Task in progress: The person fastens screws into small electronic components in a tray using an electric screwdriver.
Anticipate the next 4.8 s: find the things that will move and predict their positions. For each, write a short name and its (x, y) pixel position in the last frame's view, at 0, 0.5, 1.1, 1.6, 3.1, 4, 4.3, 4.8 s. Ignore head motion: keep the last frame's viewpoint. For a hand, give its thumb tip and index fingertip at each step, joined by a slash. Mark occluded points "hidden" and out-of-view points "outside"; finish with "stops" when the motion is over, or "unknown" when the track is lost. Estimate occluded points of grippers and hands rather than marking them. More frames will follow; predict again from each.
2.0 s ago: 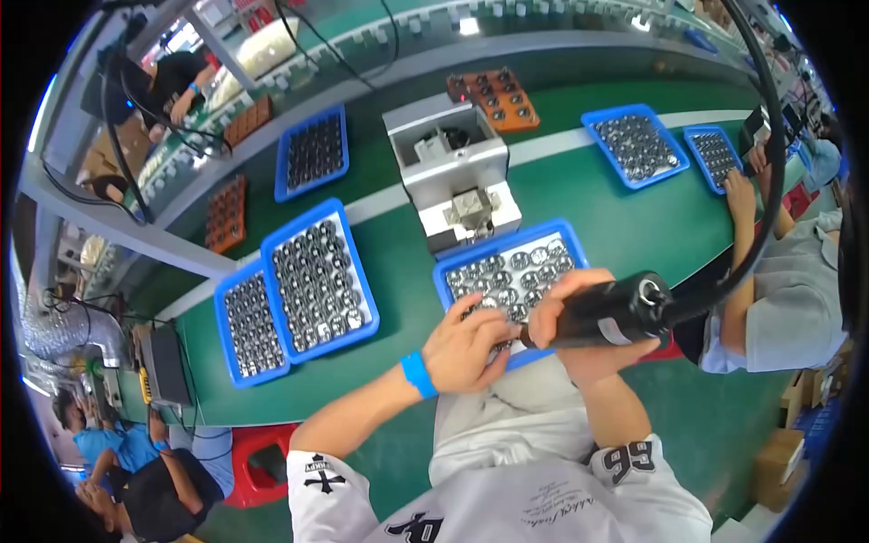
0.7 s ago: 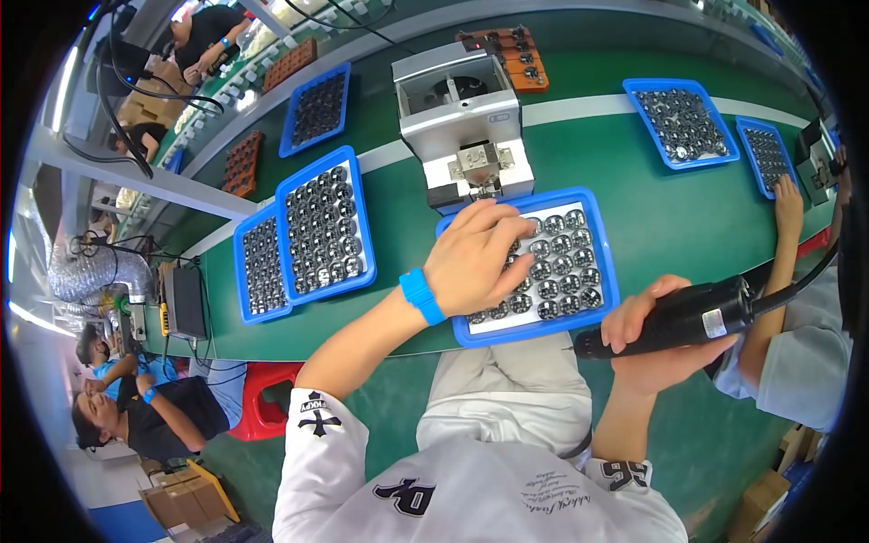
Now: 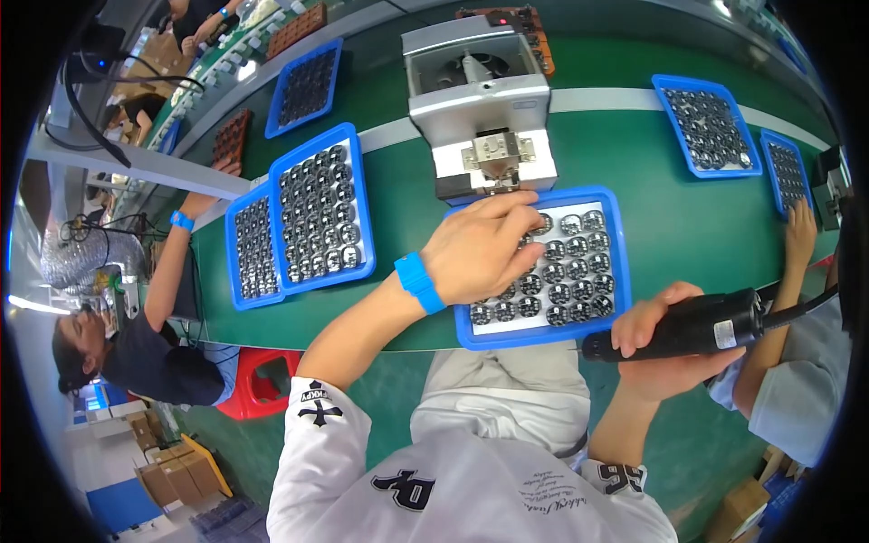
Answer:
black electric screwdriver: (682, 327) (681, 324) (676, 329) (678, 328) (511, 45) (621, 145) (613, 143) (603, 155)
left hand: (531, 249)/(533, 218) (501, 232)/(506, 214) (527, 235)/(523, 222) (545, 233)/(543, 220) (537, 270)/(541, 222) stops
right hand: (744, 352)/(670, 291) (745, 348)/(670, 285) (741, 352)/(666, 291) (746, 357)/(665, 290) outside/(474, 28) (723, 174)/(584, 102) (695, 174)/(576, 105) (690, 204)/(571, 122)

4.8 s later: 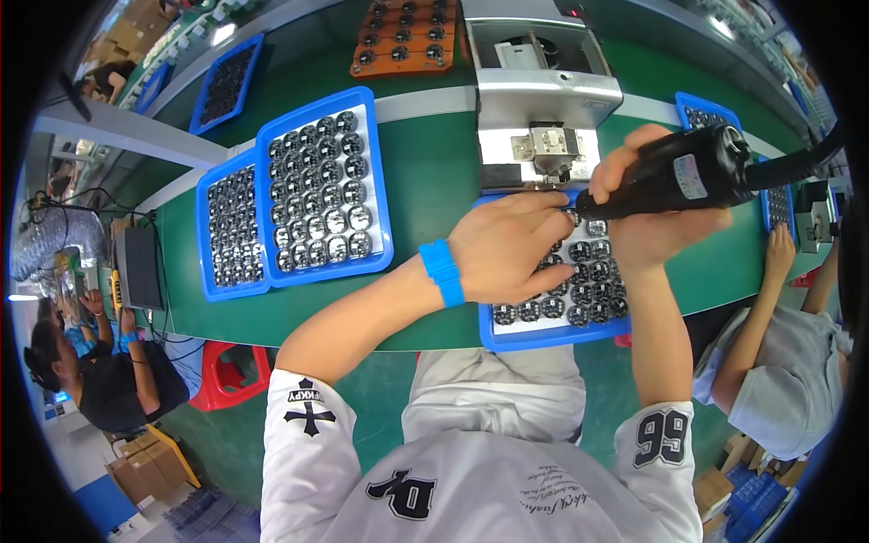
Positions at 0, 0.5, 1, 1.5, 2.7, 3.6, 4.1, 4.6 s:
black electric screwdriver: (668, 174) (625, 60) (703, 201) (674, 184) (656, 173) (627, 65) (727, 203) (726, 243)
left hand: (565, 271)/(566, 226) (560, 269)/(563, 221) (546, 259)/(559, 212) (545, 259)/(553, 213) (540, 249)/(547, 215) (532, 251)/(558, 217) (506, 268)/(537, 251) (550, 290)/(582, 259)
right hand: (745, 240)/(630, 129) (779, 65)/(607, 16) (785, 269)/(679, 130) (756, 241)/(640, 125) (737, 227)/(602, 126) unknown

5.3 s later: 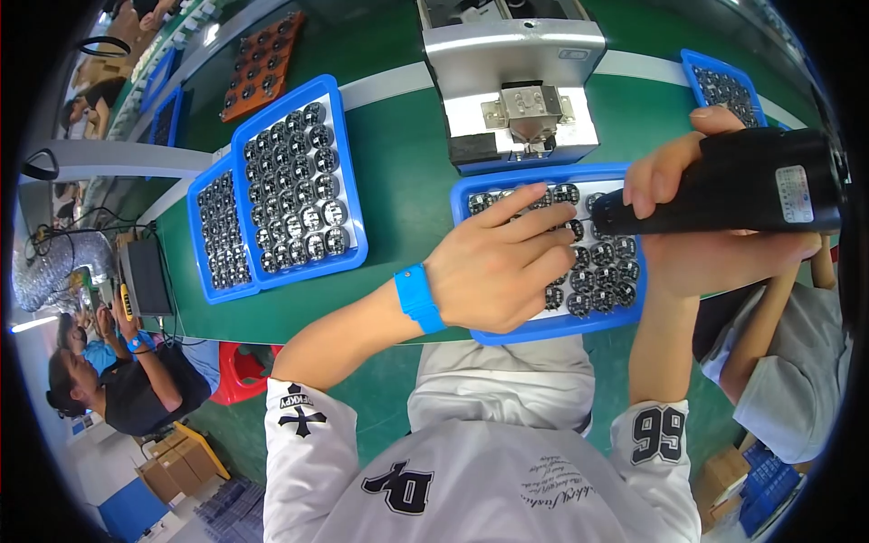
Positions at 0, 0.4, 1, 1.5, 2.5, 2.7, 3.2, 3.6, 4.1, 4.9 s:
black electric screwdriver: (722, 185) (707, 183) (691, 196) (622, 11) (692, 204) (688, 238) (735, 234) (565, 23) (725, 114) (580, 29)
left hand: (534, 278)/(559, 259) (536, 276)/(560, 255) (541, 276)/(564, 257) (539, 273)/(569, 249) (533, 271)/(557, 236) (538, 275)/(559, 240) (548, 276)/(569, 245) (532, 279)/(573, 250) (520, 285)/(545, 273) (514, 281)/(535, 271)
right hand: (819, 265)/(688, 94) (806, 253)/(670, 92) (780, 263)/(637, 125) unknown

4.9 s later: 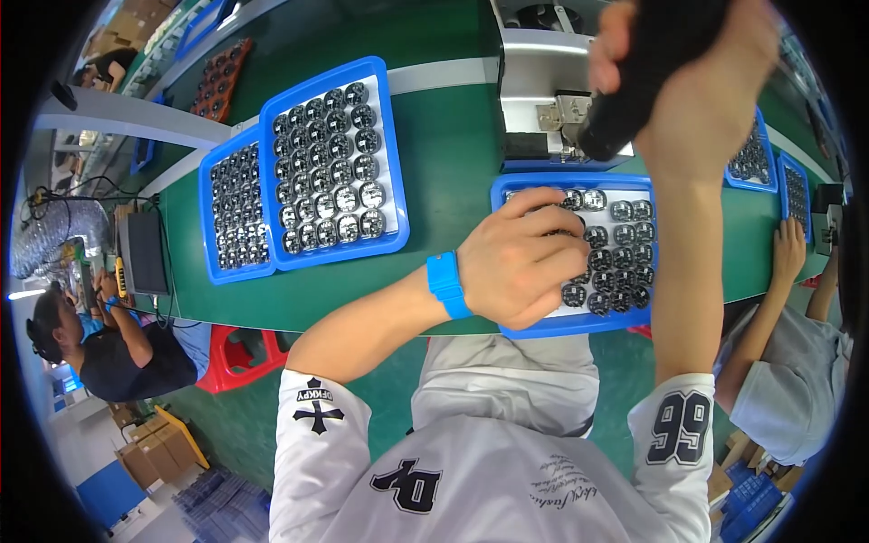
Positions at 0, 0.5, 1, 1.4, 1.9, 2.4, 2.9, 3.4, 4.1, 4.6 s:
black electric screwdriver: (654, 57) (753, 263) (732, 257) (727, 239) (771, 174) (681, 78) (728, 260) (721, 267) (714, 294) (715, 307)
left hand: (547, 277)/(569, 269) (555, 291)/(578, 280) (564, 301)/(584, 286) (567, 298)/(589, 281) (571, 296)/(593, 281) (569, 293)/(593, 277) (563, 286)/(596, 261) stops

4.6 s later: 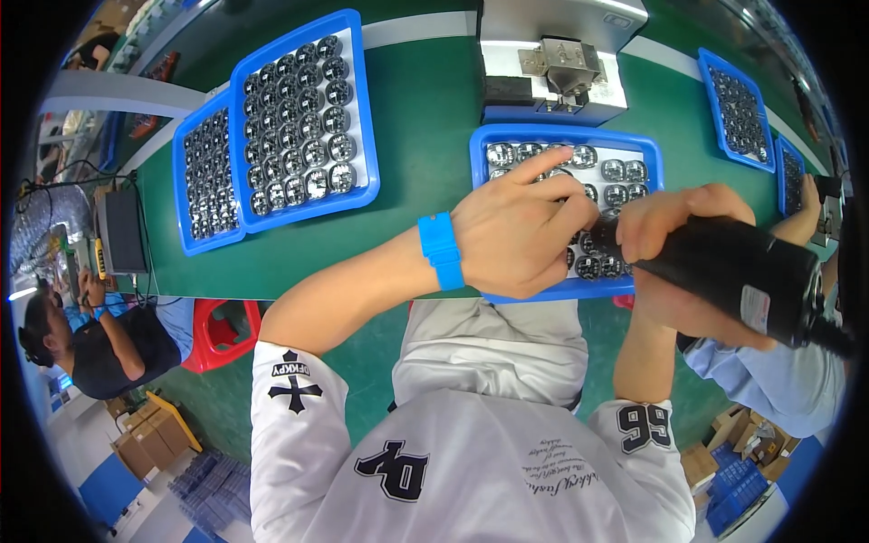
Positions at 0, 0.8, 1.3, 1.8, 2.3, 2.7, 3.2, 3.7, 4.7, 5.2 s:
black electric screwdriver: (716, 269) (711, 263) outside (764, 222) (732, 268) (724, 280) (755, 261) (628, 2) (714, 298) (714, 302)
left hand: (547, 244)/(577, 225) (550, 244)/(578, 227) (553, 262)/(586, 242) (556, 268)/(584, 240) unknown

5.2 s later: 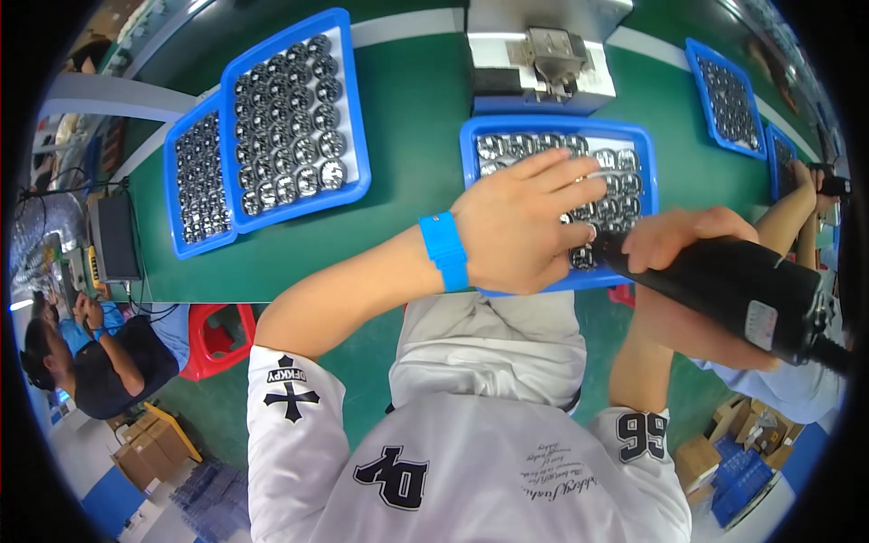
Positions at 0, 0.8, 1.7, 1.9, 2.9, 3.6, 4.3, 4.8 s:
black electric screwdriver: (717, 285) (720, 49) (727, 310) (722, 305) (717, 298) outside (757, 151) outside
left hand: (556, 254)/(582, 235) (538, 263)/(579, 243) (542, 276)/(579, 264) (551, 277)/(566, 262) (549, 274)/(580, 263) (553, 278)/(573, 263) (553, 279)/(577, 264) (556, 273)/(577, 263)

